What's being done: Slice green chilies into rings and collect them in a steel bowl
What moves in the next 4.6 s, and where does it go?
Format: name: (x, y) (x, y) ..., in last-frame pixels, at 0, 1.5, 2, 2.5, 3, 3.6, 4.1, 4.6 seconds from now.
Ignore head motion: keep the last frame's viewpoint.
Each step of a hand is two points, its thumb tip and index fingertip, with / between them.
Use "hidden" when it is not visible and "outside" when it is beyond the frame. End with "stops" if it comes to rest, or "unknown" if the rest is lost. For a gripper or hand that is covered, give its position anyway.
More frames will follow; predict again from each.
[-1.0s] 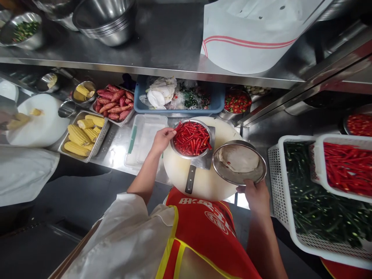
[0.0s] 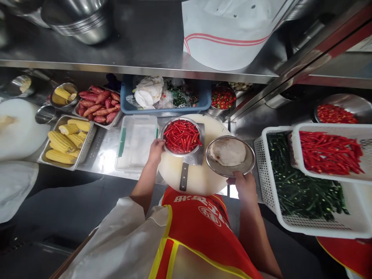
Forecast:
steel bowl of red chilies: (181, 136) (132, 31) (143, 27) stops
small steel bowl: (230, 157) (222, 156) (215, 161) (214, 168) (217, 168) (216, 169) (217, 170) (219, 172)
damp used paper liner: (228, 152) (221, 153) (216, 156) (214, 161) (215, 173) (210, 176) (212, 179) (215, 182)
left hand: (166, 140)/(163, 141) (122, 52)/(131, 66) (222, 168)/(224, 167) (219, 173)/(217, 171) (221, 171)/(217, 166) (206, 175)/(207, 173) (213, 168)/(215, 169) (208, 180)/(211, 184)
right hand: (234, 172)/(232, 170) (229, 170)/(228, 168) (230, 173)/(225, 167) (232, 177)/(226, 174) (235, 178)/(229, 175) (233, 178)/(228, 175) (235, 180)/(229, 176) (232, 180)/(230, 183)

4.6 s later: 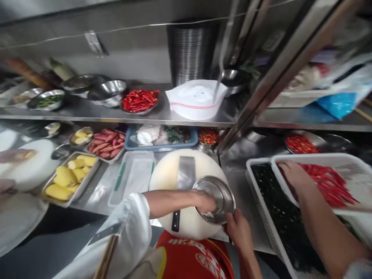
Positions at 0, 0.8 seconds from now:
damp used paper liner: (209, 211) (167, 128)
left hand: (204, 210)/(207, 215) (177, 158)/(176, 155)

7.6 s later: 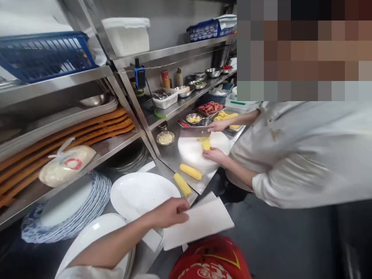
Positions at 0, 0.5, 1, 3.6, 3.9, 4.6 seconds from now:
white paper towel: (199, 222) outside hidden outside outside outside
left hand: (191, 219)/(189, 216) outside unknown

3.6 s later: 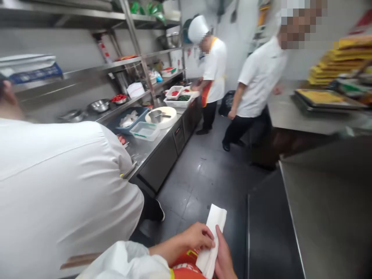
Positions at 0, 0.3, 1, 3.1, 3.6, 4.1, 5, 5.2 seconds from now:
white paper towel: (212, 239) (203, 182) (175, 137) (160, 128) (170, 125) (159, 120) (163, 119) (164, 120)
left hand: (216, 249)/(214, 246) (204, 185)/(205, 186) (162, 146)/(164, 145) (160, 127)/(163, 131) (168, 124)/(172, 126) (165, 116)/(167, 119) (159, 122)/(160, 128) (156, 121)/(157, 127)

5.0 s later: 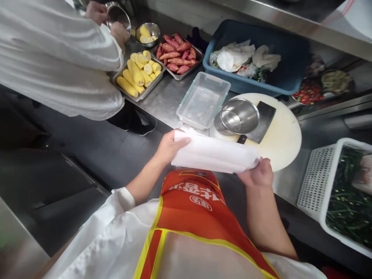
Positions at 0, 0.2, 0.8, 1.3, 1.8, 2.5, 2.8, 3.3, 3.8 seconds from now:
small steel bowl: (238, 117) (238, 117) (238, 117) (238, 117) (238, 117) (238, 117) (238, 117) (238, 117) (228, 118)
white paper towel: (215, 153) (216, 152) (238, 120) (236, 112) (233, 115) (224, 115) (225, 115) (227, 117) hidden
left hand: (190, 139)/(186, 138) (199, 131)/(192, 131) (224, 102)/(210, 102) (221, 94)/(212, 83) (234, 118)/(239, 114) (228, 129)/(231, 118) (230, 127)/(232, 121) (233, 128)/(234, 126) unknown
right hand: (263, 156)/(235, 150) (234, 158)/(232, 149) (256, 124)/(250, 121) (255, 109)/(255, 112) (251, 111)/(250, 112) (254, 128)/(248, 128) (252, 131)/(246, 131) (249, 131)/(243, 133) (248, 128)/(244, 135)

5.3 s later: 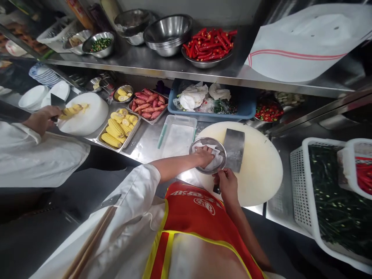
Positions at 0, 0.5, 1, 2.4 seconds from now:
small steel bowl: (208, 156) (208, 157) (213, 148) (276, 143)
white paper towel: (209, 156) (214, 157) (214, 149) hidden
cleaver with black handle: (232, 153) (232, 153) (232, 153) (296, 176)
left hand: (205, 166)/(212, 158) (203, 168)/(214, 160) (176, 177)/(187, 180) (332, 133)/(331, 116)
right hand: (219, 169)/(219, 174) (215, 170)/(220, 176) (219, 164)/(224, 169) (284, 213)/(284, 200)

